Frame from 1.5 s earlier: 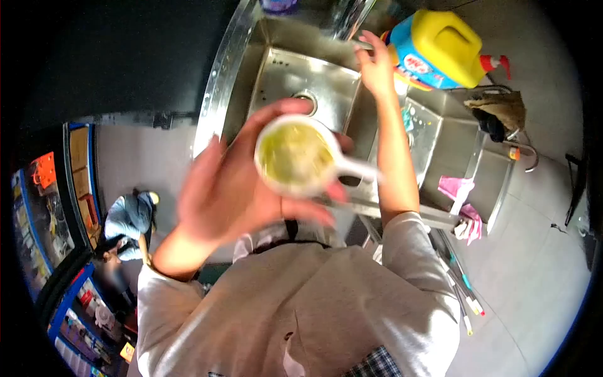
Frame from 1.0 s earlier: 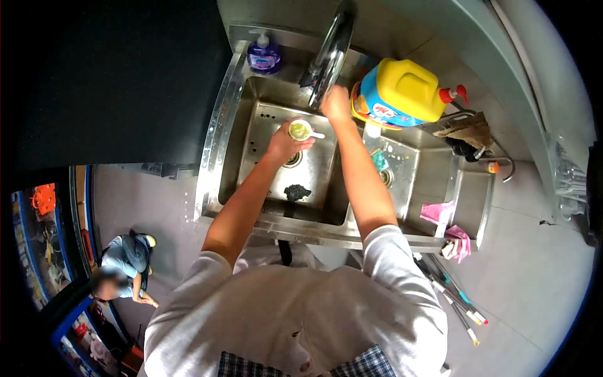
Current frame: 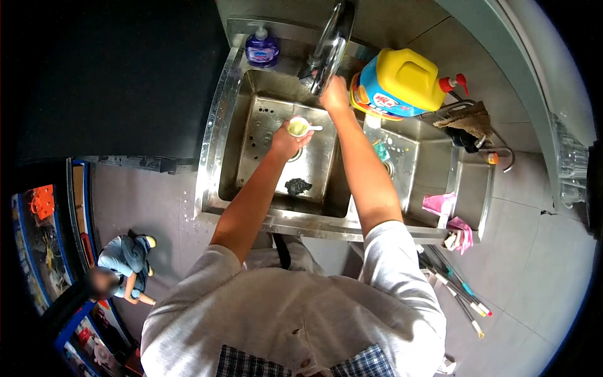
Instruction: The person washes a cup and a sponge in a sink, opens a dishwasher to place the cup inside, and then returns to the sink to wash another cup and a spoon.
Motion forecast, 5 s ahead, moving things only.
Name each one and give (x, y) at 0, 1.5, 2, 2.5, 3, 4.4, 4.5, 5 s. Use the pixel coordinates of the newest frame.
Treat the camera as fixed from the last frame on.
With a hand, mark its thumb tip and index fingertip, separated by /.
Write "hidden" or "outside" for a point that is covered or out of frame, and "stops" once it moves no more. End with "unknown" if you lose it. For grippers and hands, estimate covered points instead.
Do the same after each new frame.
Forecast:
small white cup with handle: (298, 126) (297, 121) (295, 123) (290, 125) (291, 129) (295, 131) (294, 132) (296, 149)
left hand: (290, 119)/(300, 117) (285, 113)/(299, 112) (283, 117)/(296, 114) (278, 119)/(290, 115) (293, 129)/(290, 122) (296, 129)/(296, 123) (295, 128)/(294, 122) (291, 138)/(299, 143)
right hand: (321, 80)/(317, 77) (321, 90)/(319, 78) (313, 121)/(315, 112) (303, 125)/(304, 120) (305, 125)/(307, 126) (323, 73)/(320, 79) (322, 74)/(320, 80) (360, 163)/(388, 145)

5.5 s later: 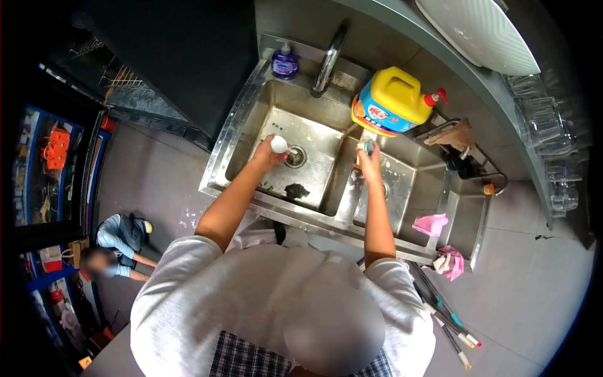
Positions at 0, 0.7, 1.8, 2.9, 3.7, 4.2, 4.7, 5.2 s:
small white cup with handle: (279, 145) hidden (286, 145) (290, 134) (293, 137) (294, 139) (298, 132) (298, 134)
green and yellow sponge: (367, 147) (281, 140) (302, 148) (297, 143) (301, 150) (297, 144) (310, 138) (320, 140)
left hand: (274, 134)/(284, 140) (276, 125)/(287, 129) (283, 132)/(296, 133) (285, 116)/(302, 125) (296, 132)/(305, 130) (293, 126)/(304, 128) (300, 117)/(311, 121) (313, 125)/(322, 127)
right hand: (360, 150)/(372, 142) (284, 149)/(289, 136) (304, 150)/(305, 146) (294, 149)/(293, 141) (309, 138)/(302, 136) (299, 146)/(298, 141) (317, 126)/(311, 126) (315, 143)/(314, 139)

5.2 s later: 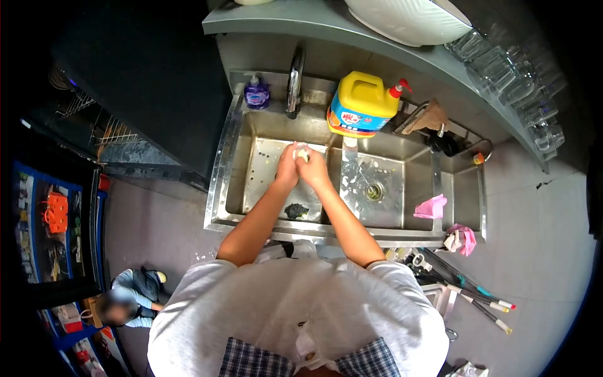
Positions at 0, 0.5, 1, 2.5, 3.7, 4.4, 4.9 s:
green and yellow sponge: (301, 154) (301, 152) (290, 153) (288, 146) (283, 145) stops
left hand: (294, 144)/(303, 143) (281, 140)/(294, 140) (284, 143)/(295, 144) (275, 139)/(286, 146) (274, 134)/(288, 138) (277, 128)/(292, 147) (274, 130)/(286, 130)
right hand: (299, 158)/(298, 156) (314, 145)/(307, 142) (290, 162)/(290, 151) (289, 152)/(287, 144) (290, 156)/(288, 142) (291, 149)/(284, 136) (287, 161)/(284, 144)

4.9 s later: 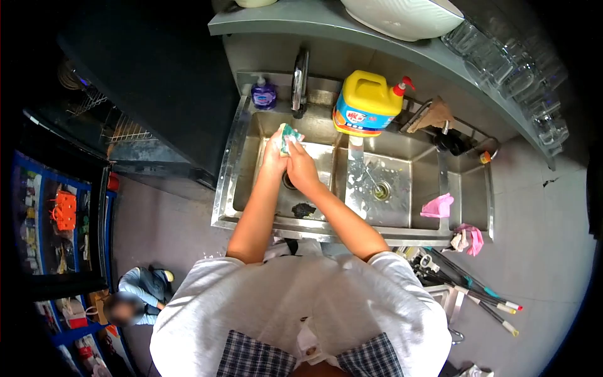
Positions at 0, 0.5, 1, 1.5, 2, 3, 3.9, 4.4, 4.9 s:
small white cup with handle: (280, 150) (275, 145) (290, 150) (293, 153) (286, 145) (286, 144) (289, 142) (291, 148) (287, 139)
green and yellow sponge: (288, 139) (323, 157) (356, 164) (304, 147) (353, 166) stops
left hand: (280, 128)/(292, 128) (269, 134)/(275, 136) (288, 130)/(293, 140) (291, 133)/(296, 137) (294, 144)/(294, 141) (293, 142)/(292, 138) (286, 132)/(295, 134) (291, 139)/(294, 139) (282, 130)/(291, 131)
right hand: (292, 157)/(289, 141) (330, 171)/(326, 156) (360, 176)/(359, 165) (319, 174)/(310, 164) (348, 177)/(351, 165) (304, 122)/(302, 121) (299, 141)/(300, 146) (297, 149)/(298, 156) (299, 142)/(300, 153)

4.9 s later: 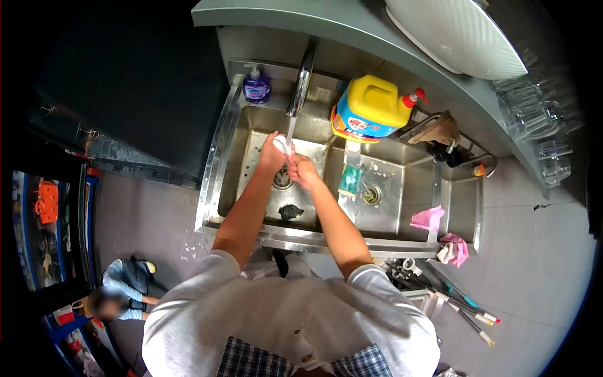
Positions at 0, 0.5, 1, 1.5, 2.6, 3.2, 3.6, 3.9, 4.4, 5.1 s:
small white cup with handle: (281, 144) (280, 148) (281, 151) (269, 153) (294, 170) (303, 164) (297, 168) (278, 169) (293, 178) (133, 166)
black-framed glass dishwasher door: hidden hidden hidden hidden (152, 182) (152, 182) (152, 182) (138, 184) (135, 224) (130, 222)
left hand: (275, 133)/(285, 135) (275, 148)/(277, 144) (282, 155)/(284, 145) (272, 158)/(271, 146) (257, 212)/(255, 198) (198, 209)/(188, 202) (187, 202)/(177, 190) (176, 232)/(169, 218) (145, 291)/(135, 285) (124, 297)/(119, 294)
right hand: (294, 150)/(294, 162) (288, 155)/(288, 165) (292, 146)/(290, 148) (294, 103)/(299, 107) (303, 175)/(302, 168) (310, 168)/(314, 165) (297, 173)/(307, 169) (280, 173)/(292, 172) (294, 181)/(301, 179) (134, 172)/(137, 180)

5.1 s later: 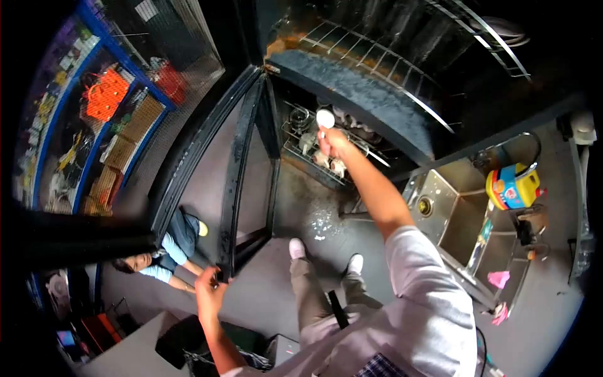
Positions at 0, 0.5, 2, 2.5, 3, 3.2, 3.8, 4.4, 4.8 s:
small white cup with handle: hidden hidden (454, 262) (454, 262) (473, 259) (501, 258) (515, 220) (509, 201) (491, 192)
left hand: (229, 281)/(220, 273) (206, 277)/(204, 264) (394, 187)/(396, 168) (422, 222)/(425, 208) (466, 252)/(469, 246) (489, 255)/(490, 253) (517, 210)/(514, 217) (510, 207)/(515, 197) (493, 185)/(489, 188)
right hand: (320, 126)/(321, 137) (319, 106)/(319, 106) (491, 265)/(489, 266) (453, 254)/(453, 255) (476, 255)/(477, 257) (506, 256)/(504, 257) (519, 217)/(516, 216) (507, 197)/(504, 194) (502, 178)/(500, 179)

